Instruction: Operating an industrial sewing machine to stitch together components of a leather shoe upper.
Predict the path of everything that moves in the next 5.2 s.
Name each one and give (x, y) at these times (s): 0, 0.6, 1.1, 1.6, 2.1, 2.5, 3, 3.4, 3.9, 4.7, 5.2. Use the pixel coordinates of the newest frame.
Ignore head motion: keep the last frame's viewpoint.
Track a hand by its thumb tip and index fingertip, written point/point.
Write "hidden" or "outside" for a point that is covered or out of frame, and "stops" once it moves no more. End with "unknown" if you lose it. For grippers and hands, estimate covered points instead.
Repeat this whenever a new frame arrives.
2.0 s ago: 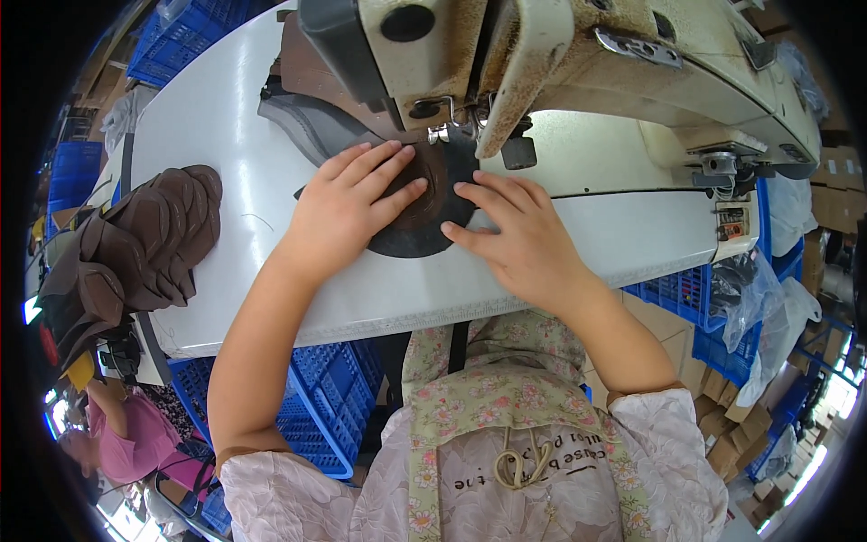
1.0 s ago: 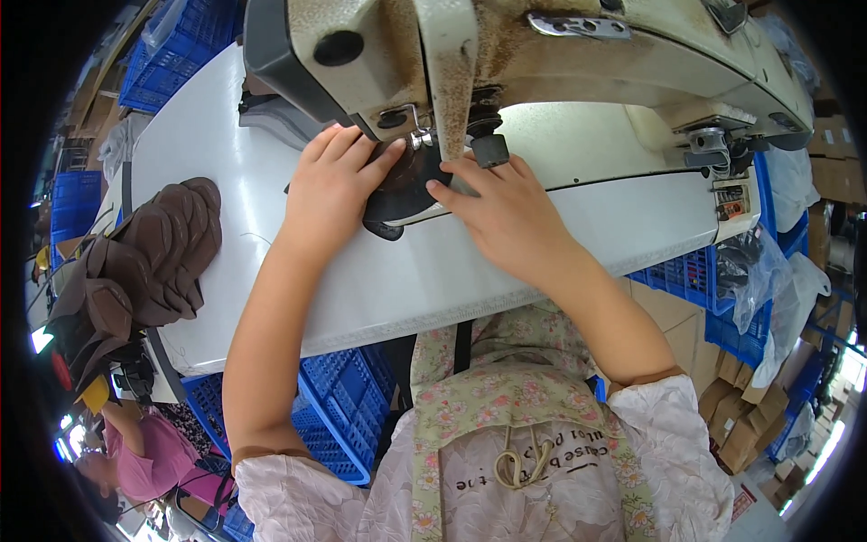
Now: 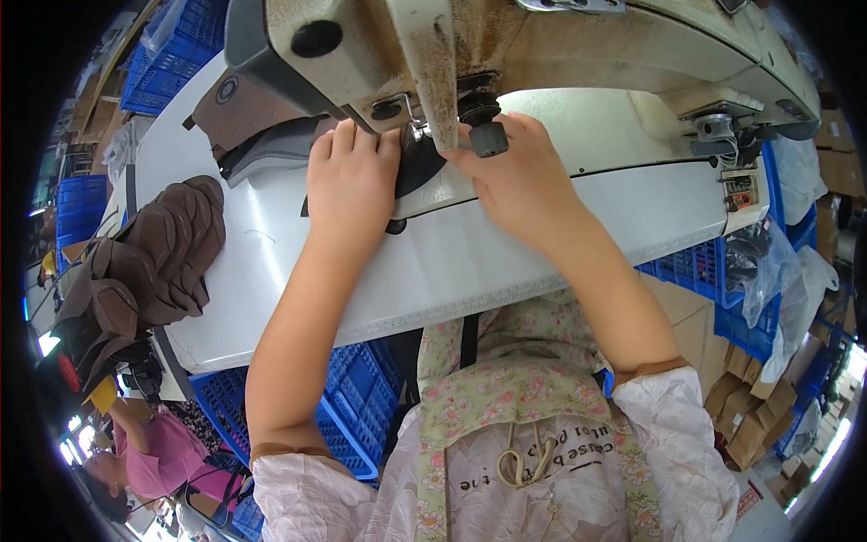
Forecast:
brown leather shoe upper with dark edging: (291, 135) (302, 127) (305, 121) (291, 143) (291, 155) (286, 153) (298, 159) (287, 201) (236, 192) (260, 192) (257, 189)
left hand: (381, 159)/(389, 135) (379, 153)/(397, 109) (350, 177)/(381, 142) (358, 184)/(384, 146) (361, 185)/(392, 138) (362, 184)/(375, 146) (260, 204)/(286, 167) (251, 177)/(283, 148) (293, 215)/(348, 159) (307, 256)/(373, 184) (308, 254)/(377, 183)
right hand: (482, 168)/(444, 152) (483, 173)/(452, 154) (464, 200)/(438, 173) (458, 195)/(440, 172) (464, 184)/(447, 162) (451, 190)/(436, 166) (452, 193)/(435, 171) (444, 190)/(433, 171) (447, 198)/(426, 171) (453, 190)/(446, 176) (457, 190)/(446, 176)

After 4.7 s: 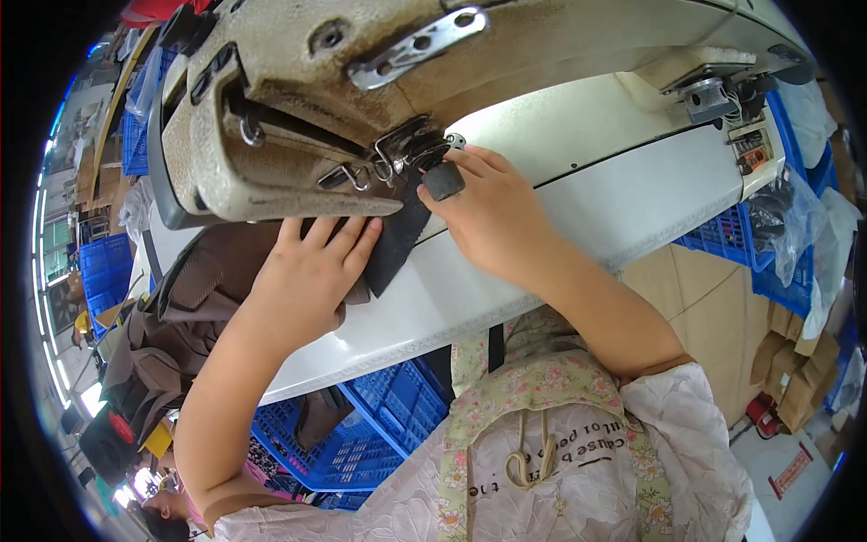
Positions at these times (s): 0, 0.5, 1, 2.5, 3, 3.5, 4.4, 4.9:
brown leather shoe upper with dark edging: (264, 251) (261, 249) (265, 247) (267, 256) (264, 257) (267, 251) (293, 272) (314, 282)
left hand: (323, 296)/(370, 219) (323, 295)/(372, 219) (328, 291)/(372, 213) (345, 309)/(364, 230) (343, 311)/(365, 244) (340, 310)/(364, 241) (388, 314)/(388, 234) (407, 313)/(400, 234)
right hand: (447, 211)/(437, 199) (450, 210)/(437, 198) (446, 201)/(434, 189) (435, 246)/(416, 223) (429, 258)/(411, 230) (428, 258)/(406, 229) (448, 235)/(426, 210) (455, 218)/(431, 205)

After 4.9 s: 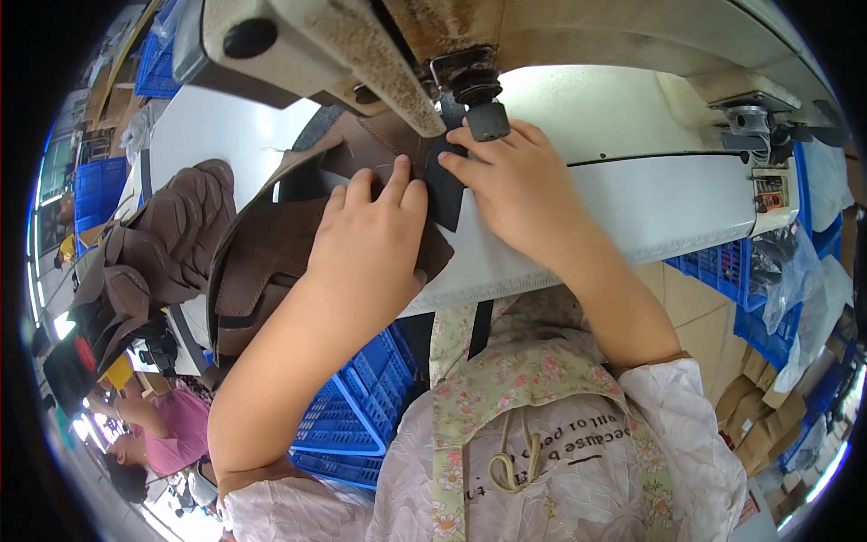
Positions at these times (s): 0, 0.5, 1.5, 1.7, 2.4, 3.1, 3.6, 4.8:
brown leather shoe upper with dark edging: (312, 217) (331, 225) (345, 233) (351, 230) (354, 224) (350, 216) (346, 211) (344, 222)
left hand: (401, 268)/(413, 184) (429, 273)/(426, 187) (445, 252)/(436, 185) (451, 257)/(438, 184) (453, 253)/(440, 187) (450, 241)/(441, 175) (455, 229)/(439, 159) (434, 256)/(433, 208)
right hand: (474, 179)/(452, 161) (482, 172)/(462, 158) (486, 166)/(467, 150) (486, 166)/(470, 149) (485, 163)/(471, 147) (489, 162)/(469, 138) (484, 160)/(464, 135) (488, 197)/(460, 181)

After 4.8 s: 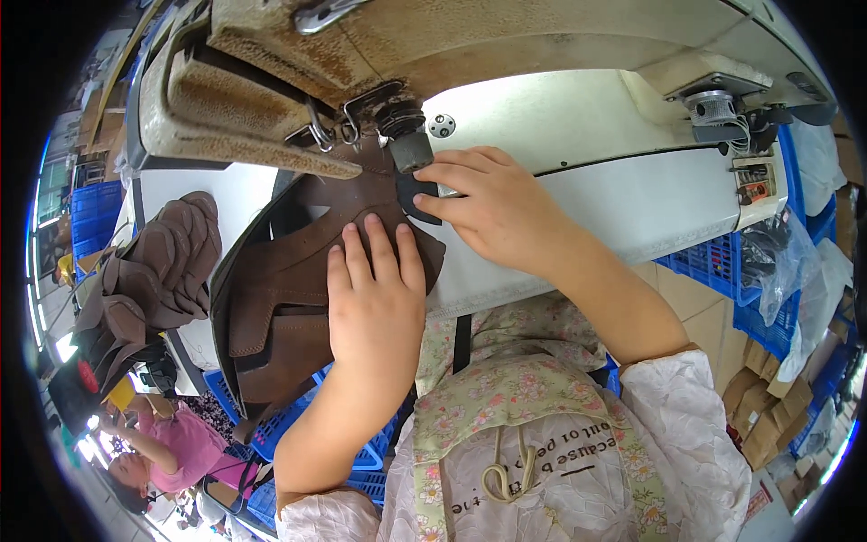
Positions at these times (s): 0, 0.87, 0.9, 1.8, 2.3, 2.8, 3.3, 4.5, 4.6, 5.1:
brown leather shoe upper with dark edging: (314, 251) (315, 259) (315, 258) (317, 239) (319, 221) (302, 210) (293, 204) (283, 199) (278, 194) (273, 188)
left hand: (403, 277)/(398, 231) (411, 292)/(402, 226) (411, 291)/(402, 225) (413, 249)/(404, 194) (413, 216)/(398, 168) (412, 206)/(399, 164) (408, 218)/(394, 183) (413, 217)/(398, 177) (409, 216)/(395, 175) (402, 211)/(389, 173)
right hand: (451, 216)/(421, 203) (457, 214)/(427, 203) (457, 214)/(429, 203) (460, 183)/(432, 171) (454, 152)/(447, 149) (451, 143)/(441, 139) (457, 146)/(452, 144) (465, 145)/(440, 135) (465, 145)/(440, 136) (464, 145)/(469, 147)

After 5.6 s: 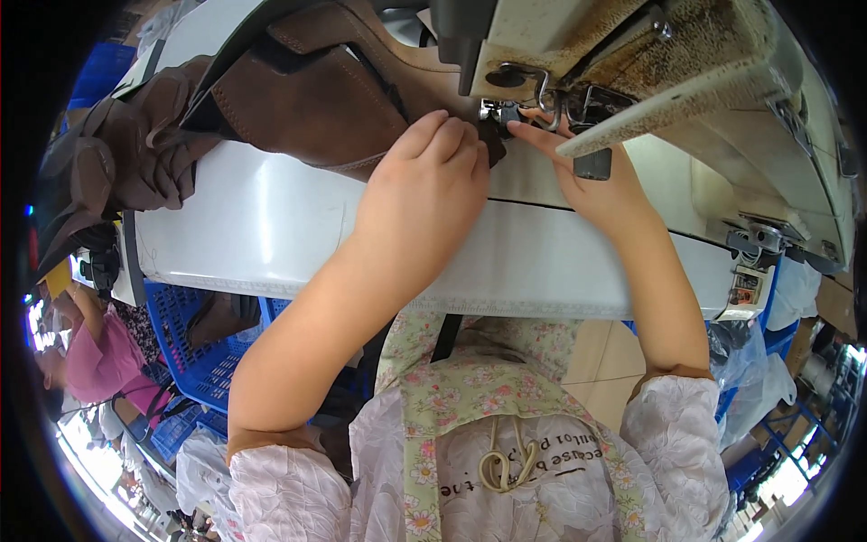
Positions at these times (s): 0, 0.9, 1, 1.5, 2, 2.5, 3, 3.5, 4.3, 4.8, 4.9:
brown leather shoe upper with dark edging: (345, 79) (361, 55) (362, 54) (362, 47) (365, 43) (368, 38) (375, 25) (380, 25) (358, 34) (339, 28) (344, 29)
left hand: (459, 182)/(468, 147) (448, 173)/(462, 150) (450, 173)/(465, 149) (445, 175)/(461, 147) (449, 178)/(464, 149) (451, 169)/(465, 141) (443, 151)/(461, 127) (449, 145)/(463, 121) stops
right hand: (564, 154)/(525, 132) (549, 168)/(512, 136) (548, 170)/(522, 142) (556, 165)/(518, 136) (552, 164)/(514, 136) (550, 166)/(511, 125) (538, 154)/(511, 124) (540, 145)/(505, 116) (544, 150)/(555, 158) (536, 153)/(550, 165) (534, 152)/(548, 165)

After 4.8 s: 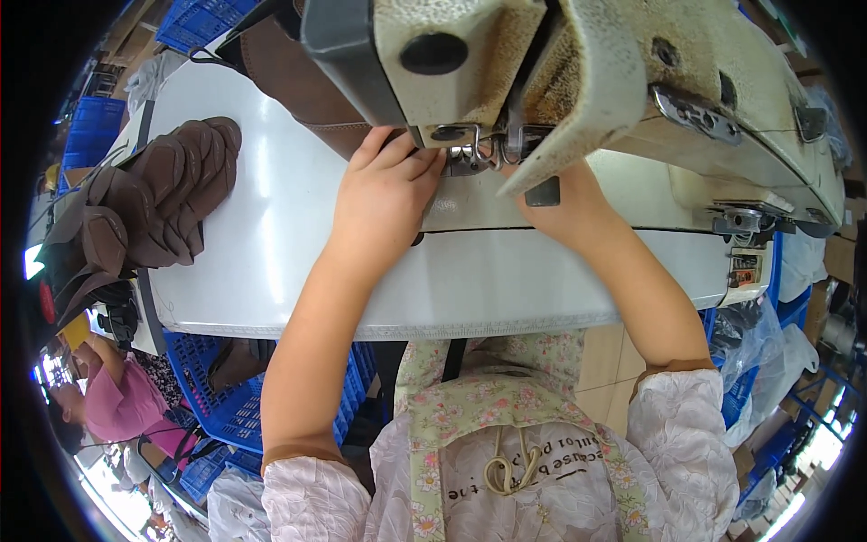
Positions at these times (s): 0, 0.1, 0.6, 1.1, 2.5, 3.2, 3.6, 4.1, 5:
brown leather shoe upper with dark edging: (312, 88) (316, 88) (315, 83) (316, 80) hidden (272, 121) (333, 141) (344, 143) (284, 185)
orange thread snips: hidden hidden hidden hidden hidden (730, 296) (449, 296) (512, 301) (485, 260)
left hand: (422, 184)/(437, 156) (424, 183)/(439, 155) (427, 178)/(440, 154) (427, 178)/(440, 153) (382, 180)/(416, 145) (379, 177)/(395, 144) (426, 193)/(419, 159) (436, 197)/(428, 147) (362, 253)/(346, 188)
right hand: (510, 178)/(525, 187) (508, 177)/(524, 186) (509, 171)/(530, 183) (512, 170)/(530, 181) (805, 248)/(801, 243) (744, 287)/(744, 271) (409, 316)/(482, 171) (469, 263)/(482, 225) (457, 271)/(469, 231)

